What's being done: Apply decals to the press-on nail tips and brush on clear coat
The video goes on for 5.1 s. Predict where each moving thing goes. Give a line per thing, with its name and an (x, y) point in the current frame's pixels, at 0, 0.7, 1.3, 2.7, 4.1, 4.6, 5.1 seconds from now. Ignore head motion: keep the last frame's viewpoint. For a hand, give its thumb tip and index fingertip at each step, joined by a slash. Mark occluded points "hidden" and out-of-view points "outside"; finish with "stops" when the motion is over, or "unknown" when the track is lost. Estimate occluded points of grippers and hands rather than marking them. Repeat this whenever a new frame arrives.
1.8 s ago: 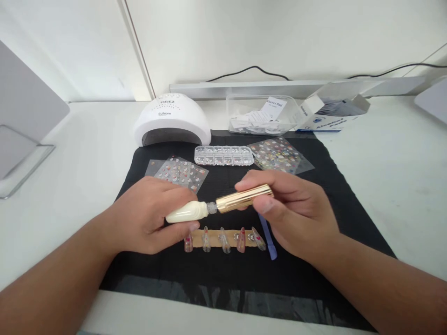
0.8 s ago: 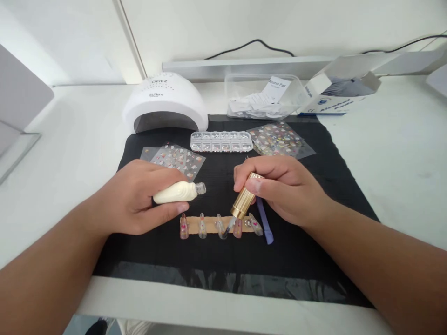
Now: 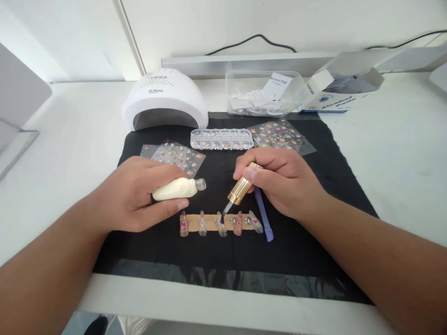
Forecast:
cream nail polish bottle: (178, 190) (179, 190) (179, 189) (179, 188) (171, 180) stops
gold polish cap with brush: (243, 185) (246, 187) (244, 176) (226, 176) (232, 195) (232, 192) (232, 187)
left hand: (185, 197)/(178, 196) (185, 197)/(176, 196) (185, 196)/(177, 196) (184, 198)/(176, 198) (179, 188)/(166, 190) stops
right hand: (230, 170)/(239, 183) (232, 171)/(241, 185) (232, 160)/(240, 175) (227, 176)/(216, 173) (235, 186)/(224, 192) (230, 182)/(227, 189) (228, 176)/(226, 186)

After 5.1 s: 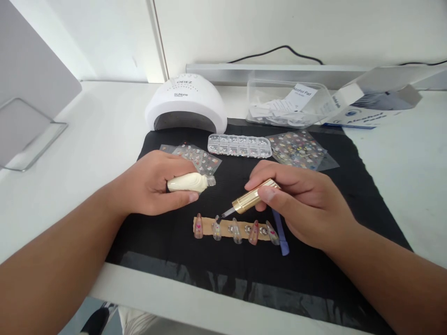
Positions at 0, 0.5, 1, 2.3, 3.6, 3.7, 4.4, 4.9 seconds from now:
cream nail polish bottle: (190, 183) (190, 184) (190, 183) (190, 184) (197, 195) (197, 194) (192, 185) (190, 185)
gold polish cap with brush: (254, 197) (255, 194) (254, 197) (259, 201) (243, 190) (245, 190) (266, 202) (252, 209)
left hand: (197, 191)/(184, 193) (197, 191)/(186, 192) (197, 191)/(183, 192) (197, 191)/(183, 193) (203, 203)/(182, 203) (203, 203)/(182, 203) (197, 193)/(184, 193) (195, 194)/(175, 194)
right hand: (251, 185)/(247, 195) (250, 181)/(247, 191) (249, 186)/(248, 195) (257, 193)/(248, 197) (244, 189)/(233, 186) (246, 187)/(235, 185) (275, 192)/(258, 193) (253, 198)/(247, 207)

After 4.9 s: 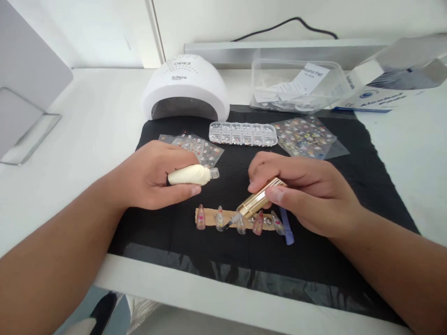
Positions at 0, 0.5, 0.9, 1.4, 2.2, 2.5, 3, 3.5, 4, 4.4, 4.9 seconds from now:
cream nail polish bottle: (192, 175) (193, 175) (193, 175) (194, 176) (199, 183) (198, 182) (194, 178) stops
gold polish cap with brush: (260, 198) (258, 195) (256, 192) (263, 188) (293, 154) (268, 169) (284, 158) (258, 194) (257, 187) (260, 187) (261, 183)
left hand: (197, 184)/(176, 184) (199, 184)/(176, 185) (199, 184)/(177, 185) (201, 185)/(183, 185) (203, 191)/(190, 192) (206, 192)/(187, 193) (201, 186)/(182, 187) (200, 182)/(179, 184) stops
right hand: (261, 186)/(254, 197) (257, 182)/(250, 193) (253, 179)/(249, 190) (254, 176)/(254, 185) (306, 136)/(287, 145) (274, 166)/(256, 162) (297, 143)/(281, 151) (252, 182)/(250, 195) (253, 176)/(248, 186) (253, 173)/(250, 184) (254, 172)/(250, 182)

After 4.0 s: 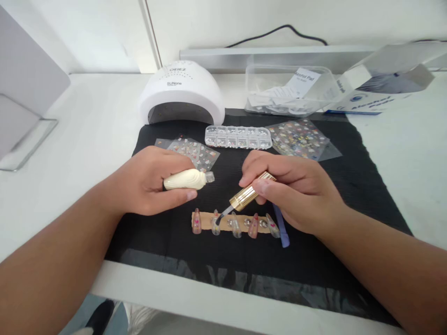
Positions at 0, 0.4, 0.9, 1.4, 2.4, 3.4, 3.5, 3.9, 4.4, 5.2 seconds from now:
cream nail polish bottle: (188, 180) (188, 181) (187, 180) (190, 182) (187, 187) (173, 179) (174, 181) (157, 177) (154, 170) (154, 171)
gold polish cap with brush: (251, 192) (253, 191) (254, 188) (286, 161) (243, 180) (206, 156) (206, 158) (233, 138) (209, 185) (213, 180)
left hand: (195, 187)/(176, 190) (196, 188)/(178, 190) (196, 187)/(177, 190) (197, 191)/(177, 192) (197, 200)/(172, 197) (178, 187)/(162, 190) (178, 190)/(165, 191) (166, 186)/(148, 187) (163, 178)/(141, 181) (163, 178)/(150, 181)
right hand: (246, 180)/(242, 190) (246, 178)/(244, 188) (247, 176)/(244, 186) (297, 143)/(278, 152) (237, 177)/(226, 173) (199, 153)/(200, 157) (201, 154)/(200, 158) (246, 111)/(228, 136) (196, 176)/(211, 186) (200, 170)/(211, 182)

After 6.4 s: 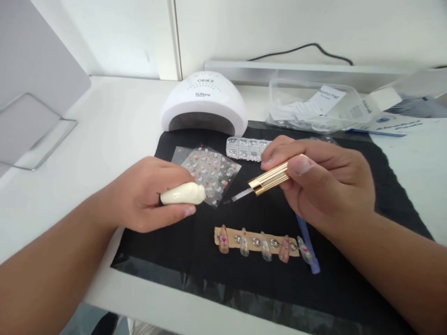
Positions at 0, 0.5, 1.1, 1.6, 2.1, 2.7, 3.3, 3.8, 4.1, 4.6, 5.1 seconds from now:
cream nail polish bottle: (184, 195) (192, 201) (195, 203) (182, 190) (183, 191) (182, 191) (182, 192) (184, 195) (192, 194) (199, 195) (198, 197)
gold polish cap with brush: (275, 176) (279, 171) (251, 191) (266, 194) (255, 209) (258, 213) (260, 215) (261, 212) (299, 171) (344, 159) (325, 173)
left hand: (194, 204)/(184, 202) (198, 209)/(181, 209) (204, 213)/(183, 212) (192, 197)/(172, 200) (194, 200)/(175, 201) (193, 200)/(176, 201) (193, 199)/(175, 202) (194, 203)/(180, 204) (202, 202)/(194, 201) (212, 206)/(199, 204) (210, 208)/(200, 204)
right hand: (283, 161)/(271, 177) (297, 148)/(274, 167) (253, 189)/(239, 186) (267, 179)/(255, 192) (244, 199)/(247, 211) (245, 202)/(250, 213) (247, 207)/(252, 216) (253, 203)/(254, 212) (329, 146)/(281, 166) (395, 140)/(313, 159) (360, 156)/(300, 167)

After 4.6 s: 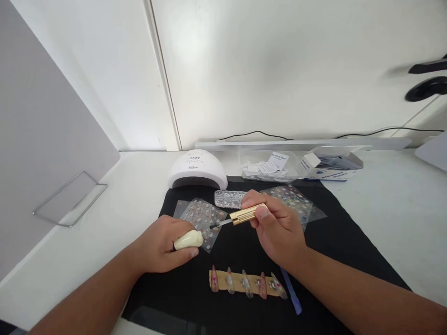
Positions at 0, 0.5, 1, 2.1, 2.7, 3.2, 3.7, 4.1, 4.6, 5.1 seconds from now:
cream nail polish bottle: (189, 240) (188, 241) (190, 243) (177, 239) (178, 240) (177, 240) (177, 240) (178, 241) stops
gold polish cap with brush: (248, 213) (246, 220) (235, 225) (228, 240) (227, 246) (226, 242) (226, 239) (226, 238) (228, 233) (229, 217)
left hand: (198, 248)/(190, 247) (196, 249)/(190, 247) (196, 251)/(190, 250) (185, 246)/(177, 247) (185, 246)/(175, 247) (184, 246)/(180, 246) (184, 246)/(178, 247) (184, 247)/(180, 247) (185, 247)/(181, 247) (187, 250)/(178, 250)
right hand: (256, 206)/(241, 212) (253, 212)/(238, 217) (238, 216)/(228, 222) (224, 230)/(228, 241) (217, 236)/(222, 247) (216, 234)/(225, 244) (217, 228)/(225, 241) (216, 229)/(226, 241) (219, 222)/(227, 233) (233, 208)/(228, 216)

